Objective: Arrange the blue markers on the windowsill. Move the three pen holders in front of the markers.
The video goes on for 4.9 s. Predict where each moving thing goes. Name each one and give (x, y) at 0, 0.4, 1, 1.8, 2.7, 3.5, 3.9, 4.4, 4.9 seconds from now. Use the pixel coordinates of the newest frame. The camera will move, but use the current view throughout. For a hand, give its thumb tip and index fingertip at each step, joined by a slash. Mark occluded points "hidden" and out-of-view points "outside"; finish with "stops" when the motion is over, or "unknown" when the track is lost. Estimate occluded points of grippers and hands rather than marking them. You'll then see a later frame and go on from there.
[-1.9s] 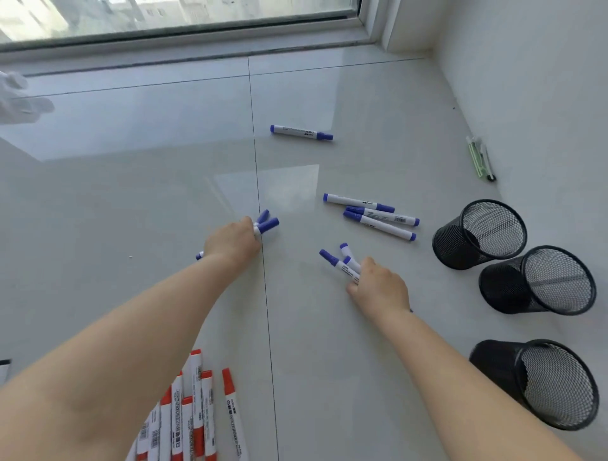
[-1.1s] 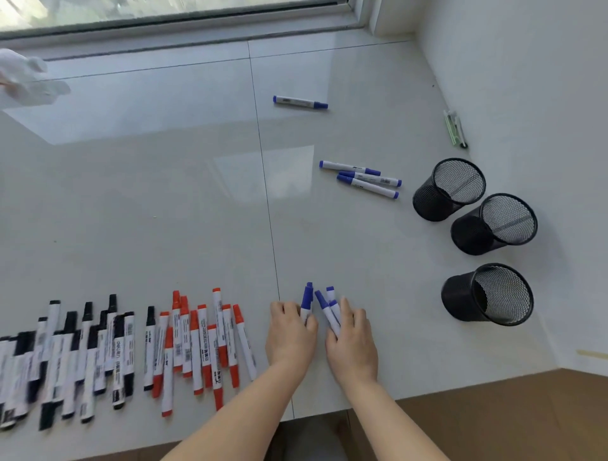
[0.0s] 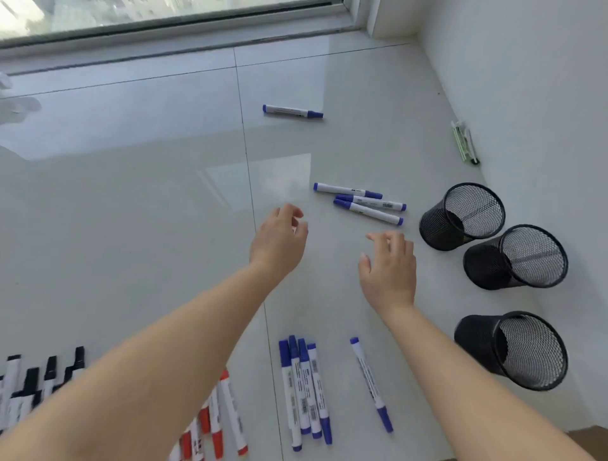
bunch of blue markers: (348, 191) (346, 180) (301, 121) (268, 273) (280, 403) (286, 398) (284, 394) (285, 414) (285, 414)
bunch of blue markers: (370, 208) (364, 202) (361, 187) (374, 237) (439, 343) (346, 373) (345, 381) (346, 394) (346, 394)
left hand: (300, 218)/(299, 214) (343, 178)/(335, 173) (311, 126)/(297, 111) (273, 271)/(263, 280) (288, 398)/(262, 366) (289, 399)/(269, 353) (292, 400)/(272, 364) (370, 341)/(359, 293) (436, 258)/(409, 213)
right hand: (367, 258)/(372, 240) (355, 213)/(369, 201) (358, 186)/(367, 187) (373, 239)/(377, 239) (437, 349)/(442, 322) (335, 371)/(363, 340) (342, 369)/(366, 339) (468, 398)/(508, 391) (472, 345)/(526, 338)

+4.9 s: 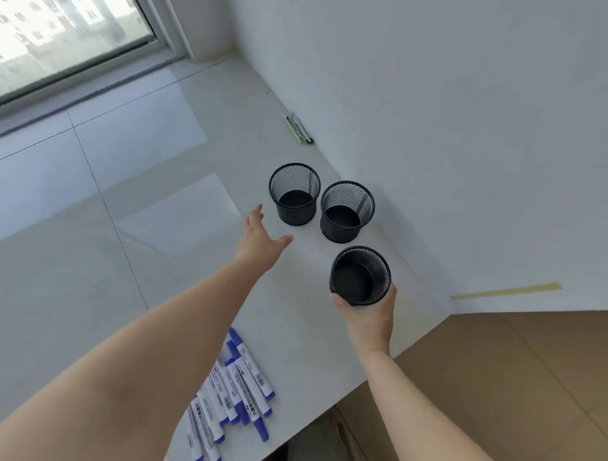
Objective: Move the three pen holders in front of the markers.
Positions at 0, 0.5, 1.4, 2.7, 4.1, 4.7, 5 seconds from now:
black mesh pen holder: (295, 193) (295, 191) (23, 346) outside stops
black mesh pen holder: (360, 276) (360, 264) (126, 312) (72, 344) stops
black mesh pen holder: (346, 211) (346, 211) (346, 211) (346, 211) (246, 232) (150, 293) (149, 296)
left hand: (289, 235)/(258, 205) (310, 216)/(274, 184) (74, 350)/(14, 347) (18, 416)/outside (169, 324)/(155, 307) (93, 424)/(91, 406) (144, 410)/(138, 387)
right hand: (329, 294)/(371, 271) (331, 279)/(368, 257) (108, 351)/(133, 301) (102, 364)/(119, 312) (227, 259)/(259, 225) (138, 327)/(164, 281) (208, 326)/(216, 302)

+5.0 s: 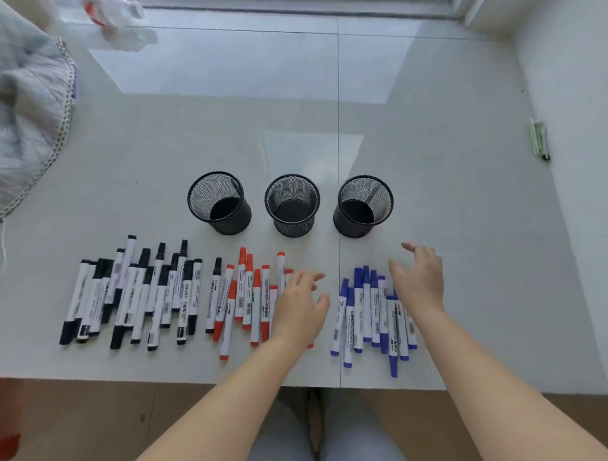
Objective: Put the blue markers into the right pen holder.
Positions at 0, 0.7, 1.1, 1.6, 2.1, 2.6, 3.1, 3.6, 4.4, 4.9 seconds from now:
black mesh pen holder: (362, 205) (362, 205) (362, 205) (362, 205) (362, 205) (362, 205) (374, 232) (378, 253) stops
bunch of blue markers: (362, 308) (362, 308) (362, 308) (362, 308) (362, 308) (362, 308) (362, 308) (362, 308) (362, 308) (395, 301)
bunch of blue markers: (379, 311) (379, 311) (379, 311) (379, 311) (379, 311) (379, 311) (379, 311) (379, 311) (379, 311) (398, 303)
bunch of blue markers: (344, 321) (344, 321) (349, 318) (354, 321) (339, 317) (335, 283) (338, 255) (365, 222) (364, 247) (365, 247)
bunch of blue markers: (401, 328) (401, 328) (397, 328) (404, 323) (431, 307) (428, 184) (409, 212) (397, 239) (385, 239) (385, 239)
left hand: (327, 289)/(324, 269) (358, 298)/(344, 273) (354, 293)/(332, 280) (352, 296)/(342, 310) (339, 278)/(336, 301) (341, 255)/(341, 261) (341, 219)/(338, 226) (371, 206)/(361, 204) (375, 235)/(364, 234) (374, 242)/(367, 227)
right hand: (393, 260)/(403, 245) (392, 297)/(408, 289) (387, 295)/(408, 289) (396, 294)/(407, 292) (412, 279)/(415, 286) (416, 150)/(409, 158) (386, 201)/(392, 209) (402, 217)/(398, 219) (363, 286)/(391, 266) (395, 290)/(400, 281)

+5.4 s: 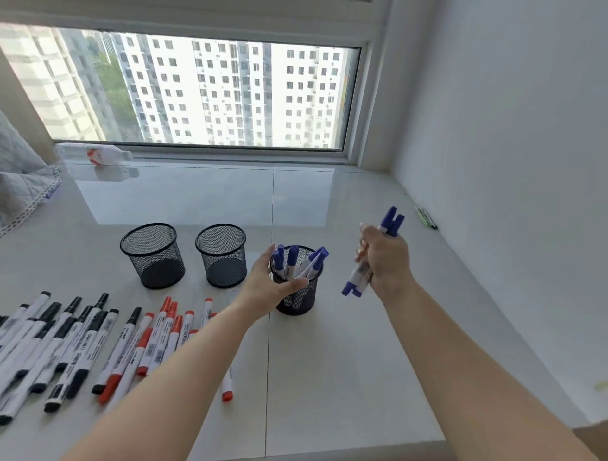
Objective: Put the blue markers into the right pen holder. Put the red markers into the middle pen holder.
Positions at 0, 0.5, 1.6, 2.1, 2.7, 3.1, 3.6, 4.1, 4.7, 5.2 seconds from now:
black mesh pen holder: (296, 280) (298, 280) (313, 278) stops
bunch of blue markers: (372, 252) (317, 237) (316, 254) hidden hidden hidden hidden hidden hidden hidden
bunch of blue markers: (376, 255) (322, 240) (320, 256) hidden hidden hidden hidden hidden hidden hidden
bunch of red markers: (214, 333) (214, 333) (214, 333) (214, 333) (214, 333) (220, 339) (237, 334) (243, 323) (257, 259) (254, 199)
bunch of red markers: (133, 354) (133, 354) (133, 354) (133, 354) (133, 354) (145, 347) (168, 342) (161, 341) (156, 326) (156, 320)
left hand: (306, 280)/(278, 245) (313, 279)/(286, 246) (326, 280)/(299, 244) (265, 298)/(252, 270) (151, 340)/(138, 326) (159, 334)/(143, 320) (175, 338)/(153, 330) (168, 342)/(150, 338) (167, 322)/(164, 328) (169, 313)/(165, 317)
right hand: (358, 228)/(367, 236) (305, 215)/(304, 228) (328, 219)/(317, 227) (271, 266)/(270, 262) (210, 327)/(230, 313) (203, 328)/(227, 315) (228, 327)/(245, 307) (240, 322)/(252, 318) (238, 248)/(241, 256) (246, 184)/(250, 190)

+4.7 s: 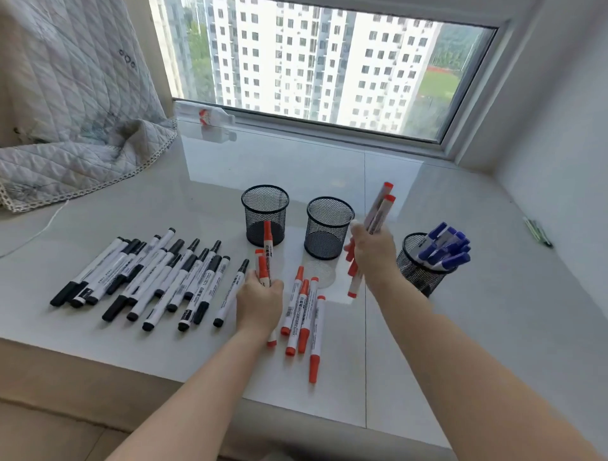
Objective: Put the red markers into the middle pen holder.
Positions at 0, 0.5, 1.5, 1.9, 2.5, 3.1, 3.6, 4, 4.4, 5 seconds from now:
black mesh pen holder: (328, 227) (328, 227) (328, 232) (334, 255) (339, 260) stops
bunch of red markers: (371, 238) (371, 177) (353, 208) (353, 247) stops
bunch of red markers: (266, 280) (267, 274) (262, 275) (250, 234) (319, 213) (325, 236) (330, 249) stops
pair of red markers: (295, 310) (295, 310) (295, 310) (295, 310) (295, 310) (295, 310) (295, 310) (293, 293) (283, 286) (294, 218)
pair of red markers: (312, 328) (312, 328) (312, 328) (312, 328) (312, 328) (312, 328) (312, 328) (317, 331) (331, 318) (413, 195)
left hand: (275, 279)/(273, 283) (278, 271)/(275, 274) (272, 270)/(270, 274) (262, 225)/(260, 236) (330, 200)/(330, 207) (338, 229)/(333, 228) (312, 244)/(300, 235) (294, 293)/(281, 284) (281, 288)/(269, 292) (299, 197)/(301, 224)
right hand: (354, 224)/(356, 231) (368, 161)/(368, 167) (342, 202)/(348, 208) (348, 231)/(354, 231) (356, 235)/(357, 218) (355, 236)/(357, 221) (366, 236)/(369, 228) (314, 298)/(331, 295) (328, 315)/(322, 295) (400, 150)/(399, 180)

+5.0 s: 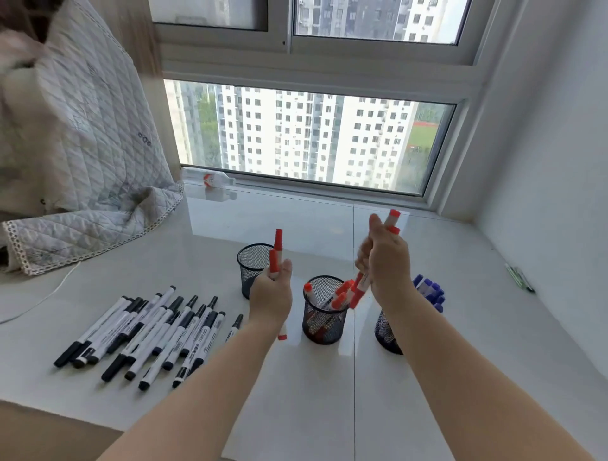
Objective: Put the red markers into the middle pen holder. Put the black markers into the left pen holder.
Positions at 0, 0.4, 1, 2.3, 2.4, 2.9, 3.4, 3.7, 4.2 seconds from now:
pair of red markers: (277, 280) (288, 245) (314, 275) (320, 299) hidden hidden hidden hidden hidden
pair of red markers: (374, 259) (341, 262) (346, 289) (332, 300) hidden hidden hidden hidden hidden
bunch of black markers: (167, 344) (167, 344) (167, 344) (167, 344) (167, 344) (167, 344) (168, 336) (176, 332) (186, 318)
bunch of black markers: (202, 347) (202, 347) (202, 347) (202, 347) (202, 347) (202, 347) (205, 350) (216, 352) (231, 333)
left hand: (286, 257)/(287, 281) (298, 234)/(302, 255) (323, 259)/(330, 268) (299, 264)/(300, 263) (279, 275)/(278, 274) (184, 315)/(175, 302) (195, 321)/(177, 310) (197, 320)/(183, 311) (185, 319)/(184, 314)
right hand: (367, 217)/(367, 243) (335, 240)/(328, 256) (342, 272)/(338, 271) (336, 267)/(335, 255) (308, 275)/(304, 265) (230, 322)/(241, 319) (212, 323)/(244, 320) (218, 325)/(244, 323) (233, 334)/(243, 329)

